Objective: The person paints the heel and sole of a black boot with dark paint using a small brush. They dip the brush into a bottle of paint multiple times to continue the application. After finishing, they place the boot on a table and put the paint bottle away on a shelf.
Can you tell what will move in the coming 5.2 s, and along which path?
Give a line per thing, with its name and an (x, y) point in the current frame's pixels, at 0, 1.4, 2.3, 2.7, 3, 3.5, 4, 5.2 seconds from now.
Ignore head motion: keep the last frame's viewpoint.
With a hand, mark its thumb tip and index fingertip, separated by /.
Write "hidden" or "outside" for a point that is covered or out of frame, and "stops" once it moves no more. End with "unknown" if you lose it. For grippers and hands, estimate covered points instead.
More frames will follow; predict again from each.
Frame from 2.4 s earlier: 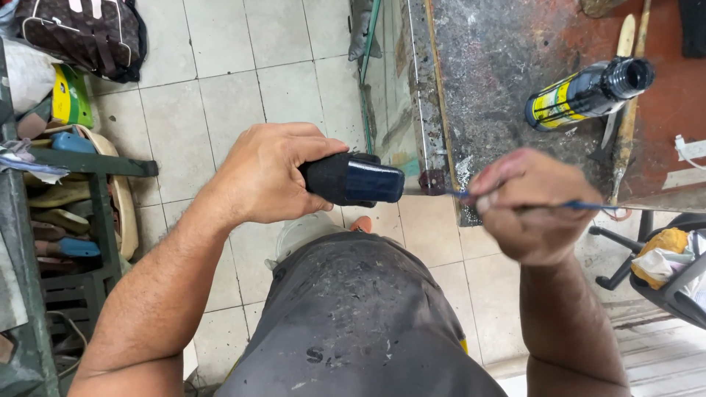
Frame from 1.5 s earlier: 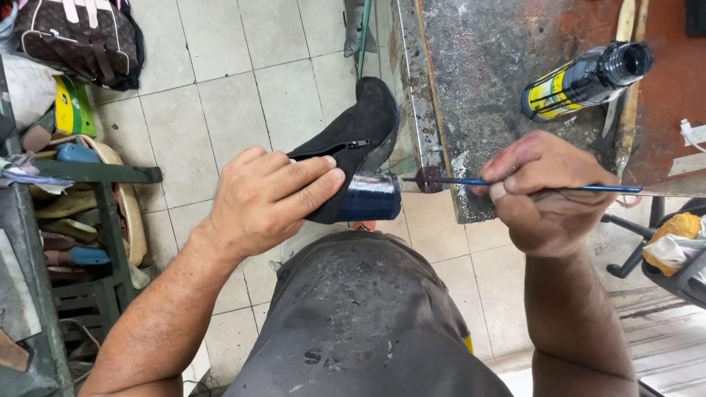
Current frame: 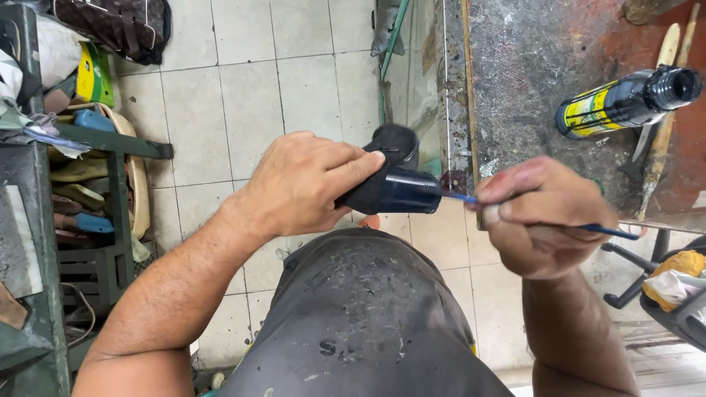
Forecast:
black heeled ankle boot: (381, 176) (359, 208) (354, 210) (354, 205) (350, 208) (351, 208) (349, 211) (336, 233)
small blue paintbrush: (535, 214) (502, 214) (495, 190) (494, 183) (492, 188) (479, 182) (485, 175) outside
left hand: (369, 202)/(378, 159) (352, 189)/(358, 164) (351, 195)/(350, 169) (347, 192)/(352, 164) (345, 194)/(352, 163) (347, 201)/(355, 167) (344, 203)/(352, 170) (305, 201)/(324, 199)
right hand: (487, 217)/(494, 221) (491, 201)/(483, 213) (468, 192)/(477, 205) (475, 189)/(482, 202) (472, 184)/(486, 196) (443, 178)/(457, 188) (455, 185)/(466, 198) outside

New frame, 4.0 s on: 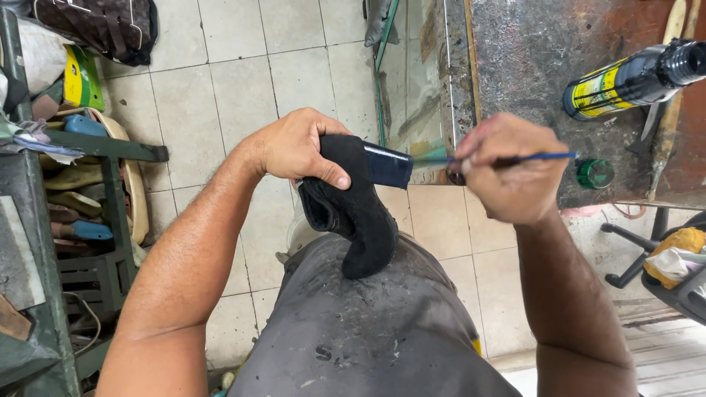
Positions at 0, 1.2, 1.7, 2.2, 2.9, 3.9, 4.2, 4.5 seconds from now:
black heeled ankle boot: (354, 204) (340, 227) (335, 201) (355, 233) (313, 220) (257, 227) (250, 232) (248, 241)
small blue paintbrush: (494, 159) outside outside (537, 189) (368, 189) (260, 228) (264, 235) (256, 228)
left hand: (349, 196)/(355, 162) (307, 196)/(326, 193) (309, 173)/(314, 172) (317, 182)/(333, 188) (271, 169)/(287, 175) (221, 159)/(248, 165) (216, 160)/(250, 166) (215, 163)/(260, 168)
right hand: (463, 171)/(475, 184) outside outside (540, 180)/(560, 205) (361, 182)/(362, 196) (250, 211)/(263, 245) (241, 222)/(258, 249) (231, 231)/(257, 245)

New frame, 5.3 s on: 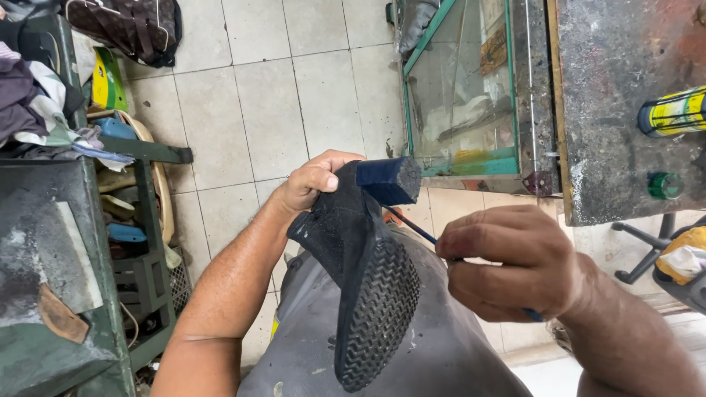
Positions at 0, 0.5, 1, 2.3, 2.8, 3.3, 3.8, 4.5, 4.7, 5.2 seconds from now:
black heeled ankle boot: (362, 256) (356, 250) (358, 249) (368, 243) (367, 247) (366, 253) (363, 228) (360, 198) (360, 194) (356, 176)
small blue paintbrush: (463, 260) (483, 266) (475, 263) (466, 260) (464, 267) (456, 262) (522, 222) (548, 210) (538, 210) (531, 169)
left hand: (336, 187)/(378, 184) (332, 182)/(366, 180) (330, 183)/(368, 178) (333, 184)/(345, 184) (334, 187)/(348, 186) (335, 191)/(350, 189) (333, 184)/(343, 169) (334, 183)/(347, 138) (339, 192)/(349, 143) (339, 201)/(340, 165)
right hand: (448, 261)/(466, 275) (464, 272)/(482, 283) (454, 263)/(469, 277) (451, 259)/(466, 270) (448, 272)/(463, 277) (444, 273)/(455, 277) (491, 222)/(506, 236) (518, 202)/(531, 216) (491, 204)/(508, 221) (520, 167)/(525, 179)

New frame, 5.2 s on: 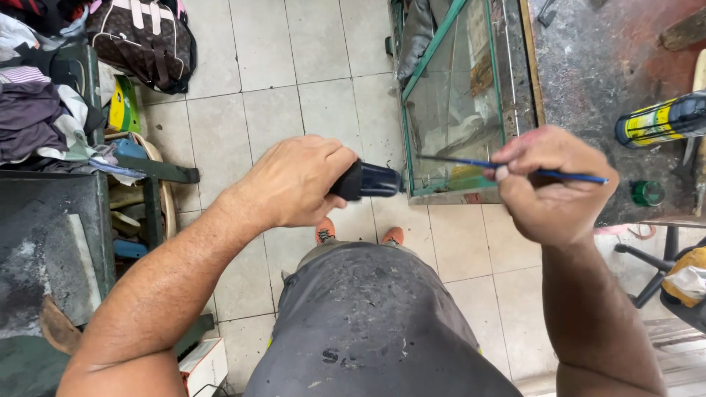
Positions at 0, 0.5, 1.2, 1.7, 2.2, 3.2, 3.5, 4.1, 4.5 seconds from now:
black heeled ankle boot: (355, 180) (365, 133) (377, 120) (374, 116) (369, 124) (358, 130) (359, 134) (329, 122) (301, 163)
small blue paintbrush: (513, 168) (479, 213) (465, 210) (485, 197) (525, 146) (480, 203) (477, 185) (457, 201) (427, 166)
left hand: (339, 203)/(341, 169) (332, 179)/(338, 181) (352, 180)/(324, 168) (349, 177)/(320, 165) (342, 182)/(316, 167) (332, 162)/(350, 160) (329, 162)/(350, 162) (298, 161)/(312, 160) (300, 169)/(297, 120)
right hand: (503, 166)/(508, 176) (472, 200)/(480, 218) (470, 195)/(471, 225) (466, 198)/(473, 206) (516, 143)/(526, 158) (480, 191)/(484, 200) (457, 187)/(458, 198) (463, 176)/(456, 203) (412, 159)/(413, 174)

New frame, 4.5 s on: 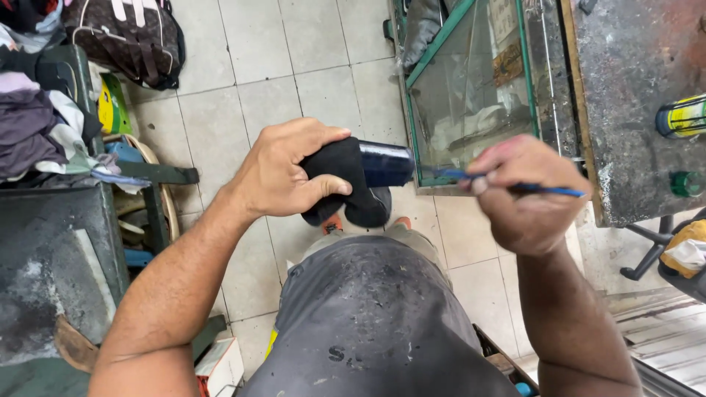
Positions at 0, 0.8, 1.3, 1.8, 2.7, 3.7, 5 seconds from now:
black heeled ankle boot: (353, 180) (356, 178) (397, 181) (433, 192) (457, 207) (382, 216) (347, 228)
small blue paintbrush: (499, 181) (503, 202) (556, 224) (593, 250) (569, 278) (464, 231) (431, 245)
left hand: (352, 186)/(347, 134) (345, 138)/(348, 108) (388, 138)/(380, 110) (419, 144)/(410, 127) (455, 167)/(437, 155) (357, 260)/(326, 185) (320, 230)/(290, 179)
right hand: (482, 174)/(482, 189) (492, 196)/(501, 211) (541, 219)/(548, 232) (585, 241)/(581, 252) (568, 271)/(565, 285) (452, 239)/(444, 219) (432, 258)/(430, 253)

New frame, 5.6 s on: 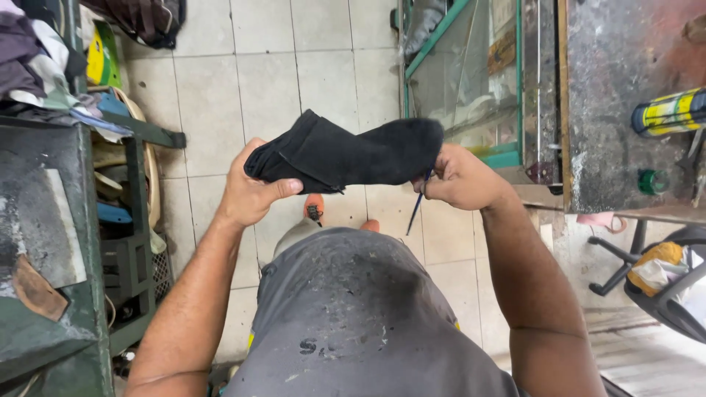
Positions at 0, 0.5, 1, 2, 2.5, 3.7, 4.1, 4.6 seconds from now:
black heeled ankle boot: (342, 154) (330, 134) (334, 131) (338, 122) (345, 114) outside outside outside
small blue paintbrush: (420, 196) (464, 162) (462, 162) (425, 200) (420, 200) (511, 37) outside outside
left hand: (303, 180)/(282, 158) (298, 154)/(287, 145) (309, 149)/(298, 142) (317, 147)/(304, 153) (317, 139)/(303, 144) outside outside outside
right hand: (423, 188)/(405, 175) (450, 161)/(462, 161) (448, 160)/(453, 168) (409, 192)/(415, 199) (410, 186)/(414, 200) (497, 29)/(504, 31) outside outside

